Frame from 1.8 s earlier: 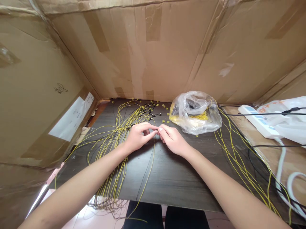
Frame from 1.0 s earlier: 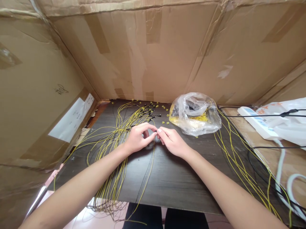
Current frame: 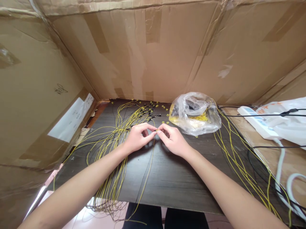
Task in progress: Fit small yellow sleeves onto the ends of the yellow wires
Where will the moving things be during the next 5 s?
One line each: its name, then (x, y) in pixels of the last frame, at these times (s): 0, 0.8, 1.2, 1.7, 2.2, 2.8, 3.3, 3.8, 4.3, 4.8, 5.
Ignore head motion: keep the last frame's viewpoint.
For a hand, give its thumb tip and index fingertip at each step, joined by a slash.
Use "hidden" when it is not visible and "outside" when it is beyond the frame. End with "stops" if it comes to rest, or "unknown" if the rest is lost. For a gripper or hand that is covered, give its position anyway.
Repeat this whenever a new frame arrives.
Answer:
yellow wire with black tip: (152, 160) (153, 159) (149, 159) (149, 159) (148, 159) (143, 159) (141, 160) stops
right hand: (157, 132)/(158, 135) (157, 131)/(156, 135) (155, 133)/(153, 135) (152, 134)/(155, 135) (156, 131)/(157, 135) (157, 131)/(156, 128) (158, 131)/(153, 129) (158, 131)/(152, 127) (156, 131)/(155, 129) stops

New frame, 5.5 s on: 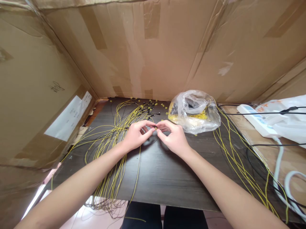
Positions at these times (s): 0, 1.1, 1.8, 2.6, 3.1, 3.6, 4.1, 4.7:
left hand: (154, 129)/(156, 126) (154, 130)/(156, 127) (154, 130)/(156, 127) (153, 135)/(155, 131) (152, 135)/(155, 132) (155, 134)/(156, 130) (153, 134)/(154, 133) (153, 135)/(155, 133)
right hand: (158, 130)/(155, 128) (158, 130)/(156, 129) (158, 130)/(155, 128) (157, 135)/(156, 135) (156, 135)/(155, 137) (159, 131)/(159, 138) stops

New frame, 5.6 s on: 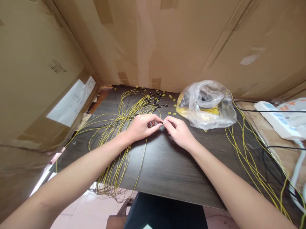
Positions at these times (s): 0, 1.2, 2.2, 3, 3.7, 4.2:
right hand: (163, 121)/(165, 129) (165, 123)/(164, 125) (164, 124)/(160, 123) (168, 120)/(167, 117) (164, 124)/(160, 122) (165, 122)/(161, 120)

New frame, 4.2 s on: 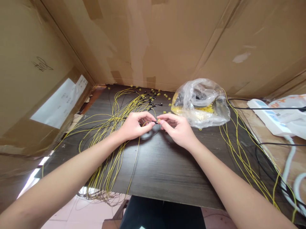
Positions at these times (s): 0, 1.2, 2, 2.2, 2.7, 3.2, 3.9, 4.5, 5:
small yellow sleeve: (158, 121) (157, 121) (157, 119) (158, 118) (159, 119) (159, 121) (159, 125) (159, 128) (159, 128)
left hand: (155, 124)/(156, 123) (153, 123)/(155, 123) (153, 122)/(155, 122) (154, 121)/(155, 121) (154, 120)/(156, 119) (155, 122)/(158, 120) (155, 128)/(158, 124) stops
right hand: (159, 122)/(156, 120) (158, 123)/(155, 122) (159, 122)/(156, 121) (159, 122)/(156, 119) (159, 122)/(156, 119) (159, 123)/(159, 120) (160, 128)/(159, 127) (159, 131)/(163, 134) (160, 130)/(161, 133)

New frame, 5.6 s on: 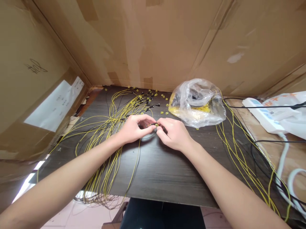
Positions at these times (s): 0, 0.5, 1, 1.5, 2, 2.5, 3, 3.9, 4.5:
left hand: (156, 128)/(156, 124) (158, 128)/(157, 127) (156, 127)/(157, 124) (155, 125)/(158, 124) (153, 124)/(154, 124) (152, 124)/(154, 122) (153, 125)/(154, 123) (152, 123)/(155, 122) (152, 123)/(154, 121)
right hand: (159, 127)/(159, 131) (159, 125)/(162, 136) (159, 122)/(159, 132) (157, 120)/(155, 132) (156, 123)/(154, 122) (156, 123)/(153, 123) (156, 123)/(153, 122) stops

